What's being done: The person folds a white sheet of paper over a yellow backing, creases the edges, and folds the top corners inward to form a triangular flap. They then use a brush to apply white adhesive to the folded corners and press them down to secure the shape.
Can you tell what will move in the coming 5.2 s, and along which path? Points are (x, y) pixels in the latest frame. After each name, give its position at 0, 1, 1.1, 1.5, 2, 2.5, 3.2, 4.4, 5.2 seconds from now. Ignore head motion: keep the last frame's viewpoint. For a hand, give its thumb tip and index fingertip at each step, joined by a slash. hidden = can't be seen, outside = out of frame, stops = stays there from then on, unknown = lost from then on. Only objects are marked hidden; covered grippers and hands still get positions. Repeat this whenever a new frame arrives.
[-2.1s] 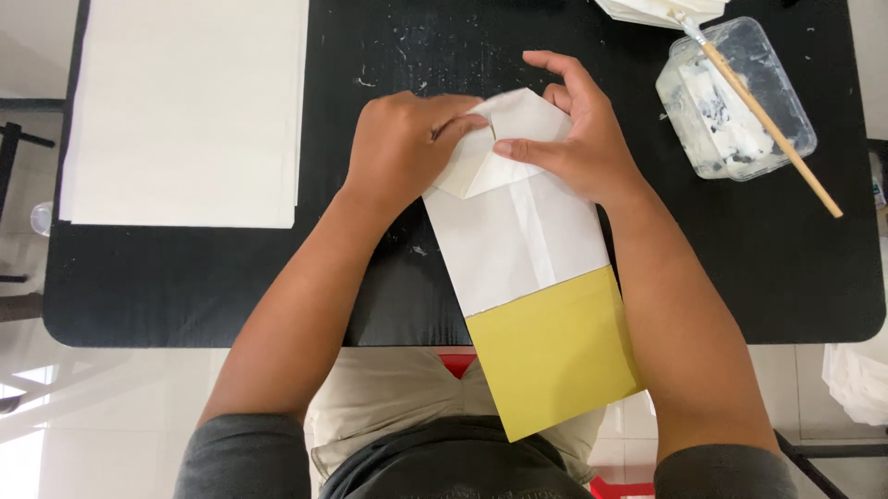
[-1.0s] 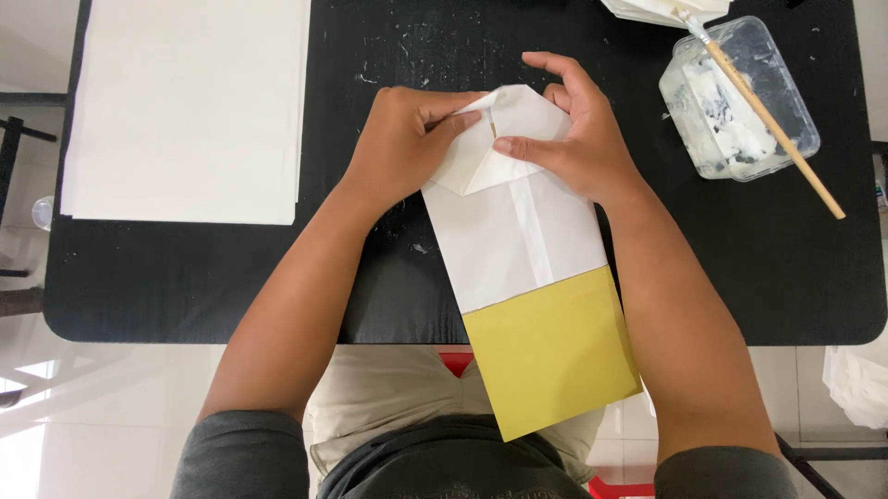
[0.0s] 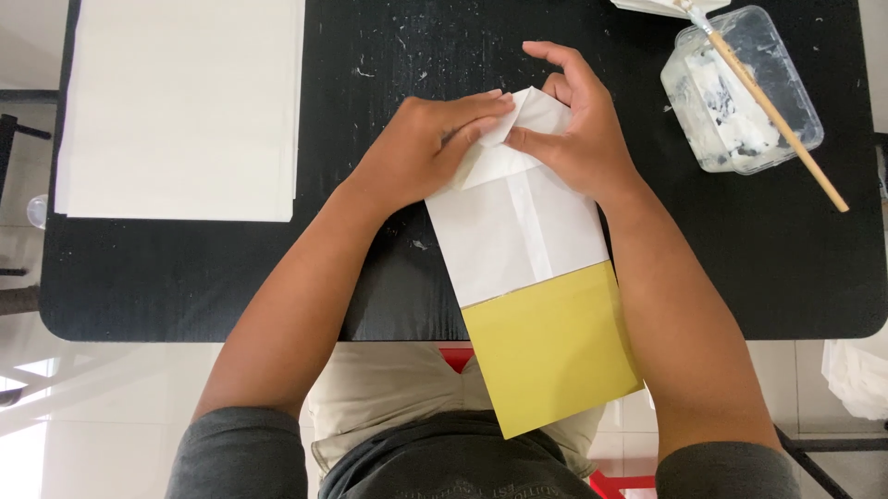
white and yellow paper bag: (527, 261) (525, 260) (521, 266) (516, 276) (522, 265) (522, 266) (527, 262) (531, 231) (522, 229)
left hand: (487, 124)/(509, 103) (495, 146)/(496, 128) (491, 124)/(491, 134) (482, 118)/(491, 134) (490, 147)/(491, 146) (489, 140)/(478, 160) (488, 145)/(486, 148) (501, 147)/(482, 90) (487, 154)/(493, 117)
right hand: (499, 132)/(522, 49) (493, 133)/(520, 51) (487, 138)/(506, 60) (466, 161)/(478, 82) (504, 115)/(512, 59) (488, 136)/(504, 65) (497, 129)/(512, 61) (576, 56)/(562, 55) unknown

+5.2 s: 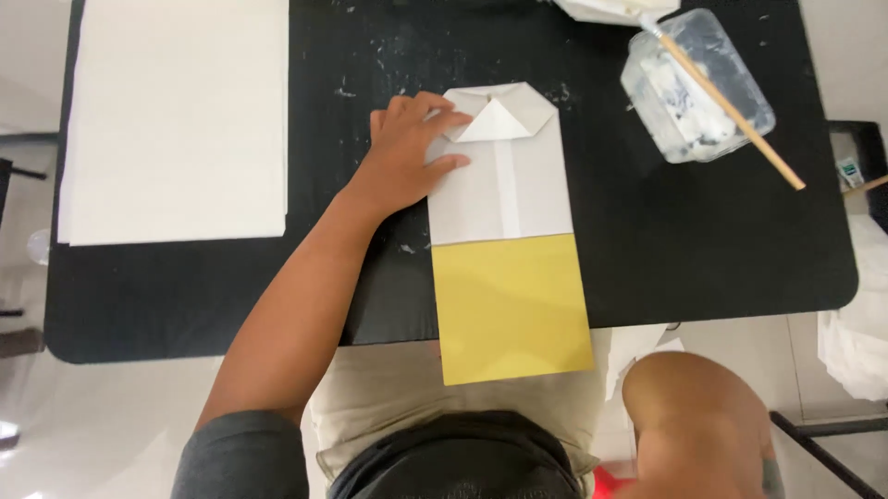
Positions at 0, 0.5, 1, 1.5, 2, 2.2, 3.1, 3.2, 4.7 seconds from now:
wooden-handled glue brush: (719, 100) (719, 100) (719, 100) (715, 94) (754, 54) (772, 36) (765, 46) (759, 46) (687, 67)
left hand: (466, 164)/(469, 130) (467, 162)/(470, 128) (462, 162)/(469, 128) (460, 161)/(468, 128) (464, 157)/(471, 127) (465, 156)/(472, 126) (481, 190)/(472, 121) stops

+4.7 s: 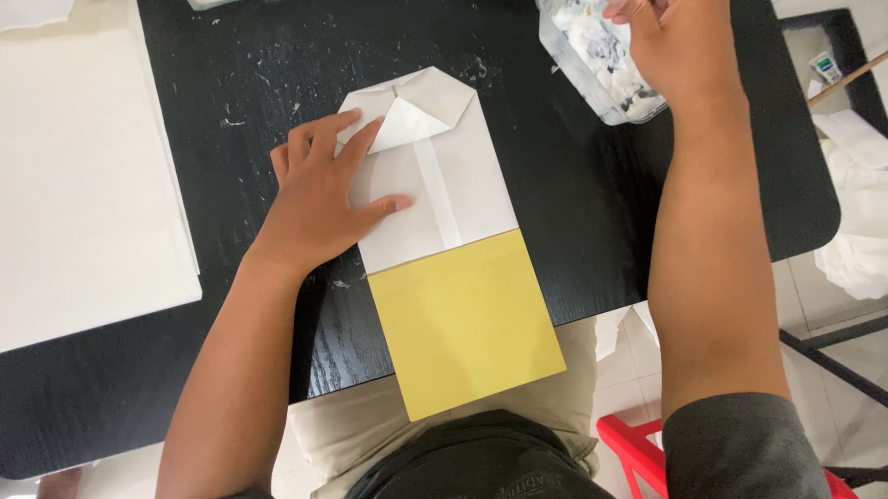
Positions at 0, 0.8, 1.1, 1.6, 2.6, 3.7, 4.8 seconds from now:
white and yellow paper bag: (443, 241) (441, 242) (441, 241) (440, 241) (441, 243) (441, 248) (450, 260)
wooden-handled glue brush: (615, 8) (627, 9) hidden hidden hidden (634, 9) (635, 3)
left hand: (406, 200)/(378, 124) (404, 201)/(376, 124) (405, 201)/(377, 124) (405, 202)/(378, 124) (405, 203)/(378, 125) (406, 207)/(377, 129) (414, 203)/(398, 135)
right hand: outside/(617, 16) outside/(635, 25) (646, 11)/(632, 38) (661, 28)/(646, 32) outside/(647, 41) outside/(620, 17) outside

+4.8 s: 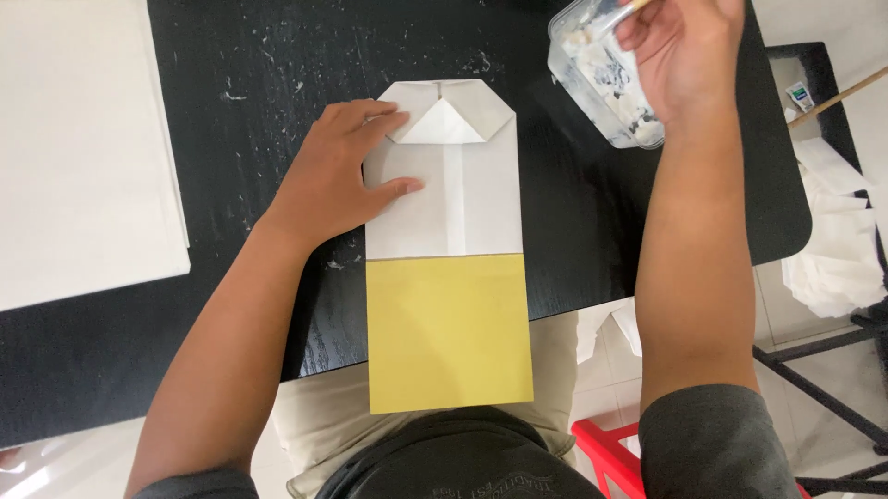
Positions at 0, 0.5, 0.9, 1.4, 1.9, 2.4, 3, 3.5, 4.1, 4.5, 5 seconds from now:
white and yellow paper bag: (445, 244) (440, 255) (442, 255) (443, 253) (443, 254) (450, 260) (451, 263) (452, 263) (453, 263) (454, 263) (449, 269)
wooden-handled glue brush: (638, 4) (563, 36) (537, 51) (548, 72) (543, 70) (524, 72) (526, 74) (532, 76) (533, 77) (528, 77) (570, 64)
left hand: (413, 185)/(402, 117) (439, 194)/(441, 129) (469, 222)/(454, 172) (489, 255)/(468, 189) (490, 261)/(474, 185) (491, 269)/(484, 194) (495, 335)/(497, 212) (497, 336)/(498, 217) (496, 330)/(494, 213) (491, 307)/(485, 210) (430, 201)/(428, 166)
right hand: outside (530, 28)/(534, 29) (465, 81)/(488, 83) (442, 134)/(460, 131) (449, 131)/(463, 134) (452, 123)/(467, 133) (459, 139)/(470, 144) (466, 137)/(478, 145) (463, 138)/(473, 145) (479, 123)/(490, 131) (503, 103)/(517, 83)

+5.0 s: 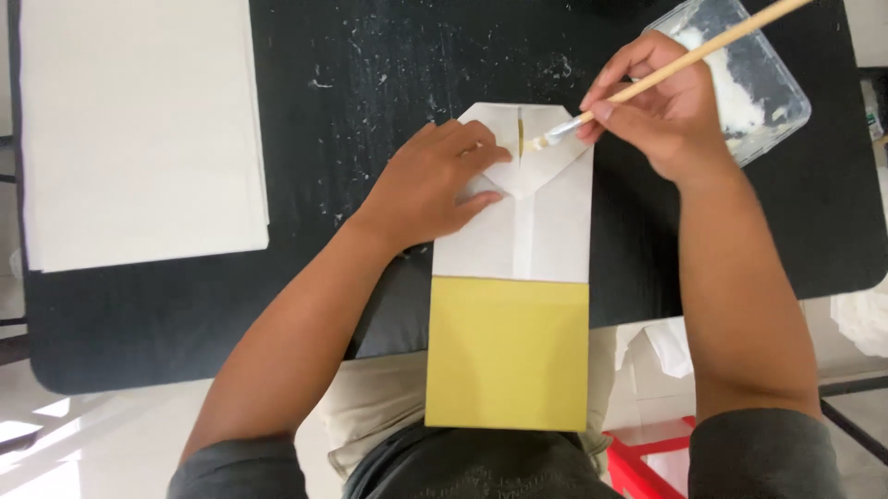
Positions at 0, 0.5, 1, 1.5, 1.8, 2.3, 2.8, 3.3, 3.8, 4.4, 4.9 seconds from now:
wooden-handled glue brush: (670, 69) (688, 178) (697, 199) (693, 202) (705, 204) (704, 192) (709, 203) (708, 196) (703, 196) (718, 202) (762, 219)
left hand: (500, 195)/(504, 160) (502, 197)/(520, 170) stops
right hand: (592, 103)/(609, 85) (572, 180)/(588, 184) (573, 189)/(590, 195) (574, 190)/(589, 196) (584, 184)/(600, 191) (578, 183)/(596, 190) (594, 174)/(611, 180) (588, 178)/(605, 184) (575, 185)/(591, 192) (595, 170)/(610, 181) (652, 156)/(673, 164)

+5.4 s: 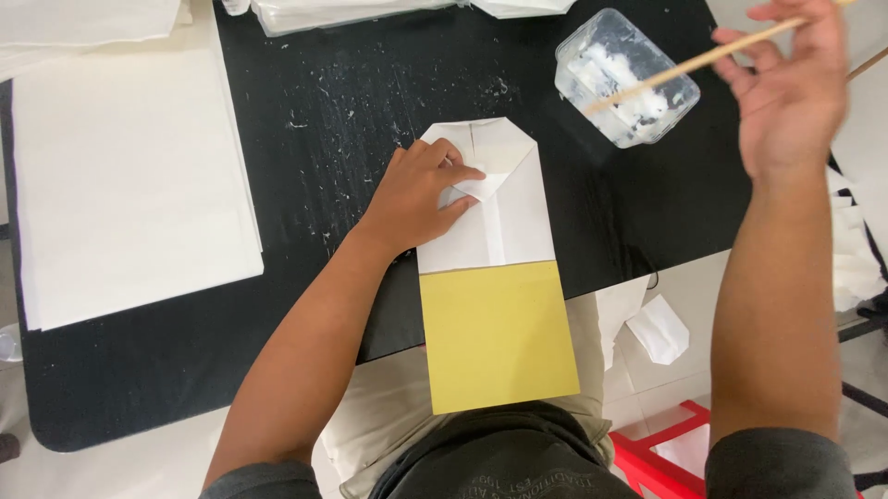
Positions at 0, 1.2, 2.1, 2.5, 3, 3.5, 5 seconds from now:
wooden-handled glue brush: (715, 54) (644, 71) (659, 91) stops
left hand: (471, 201)/(481, 178) (467, 196)/(469, 172) (461, 170)/(468, 152) (458, 195)/(456, 177) (452, 197)/(448, 180) (461, 214)/(449, 186) (476, 219)/(456, 178)
right hand: (772, 78)/(783, 15) (623, 83)/(616, 78) (503, 174)/(489, 161) (504, 187)/(473, 160) (498, 184)/(483, 151) (502, 188)/(485, 169) (491, 184)/(468, 155)

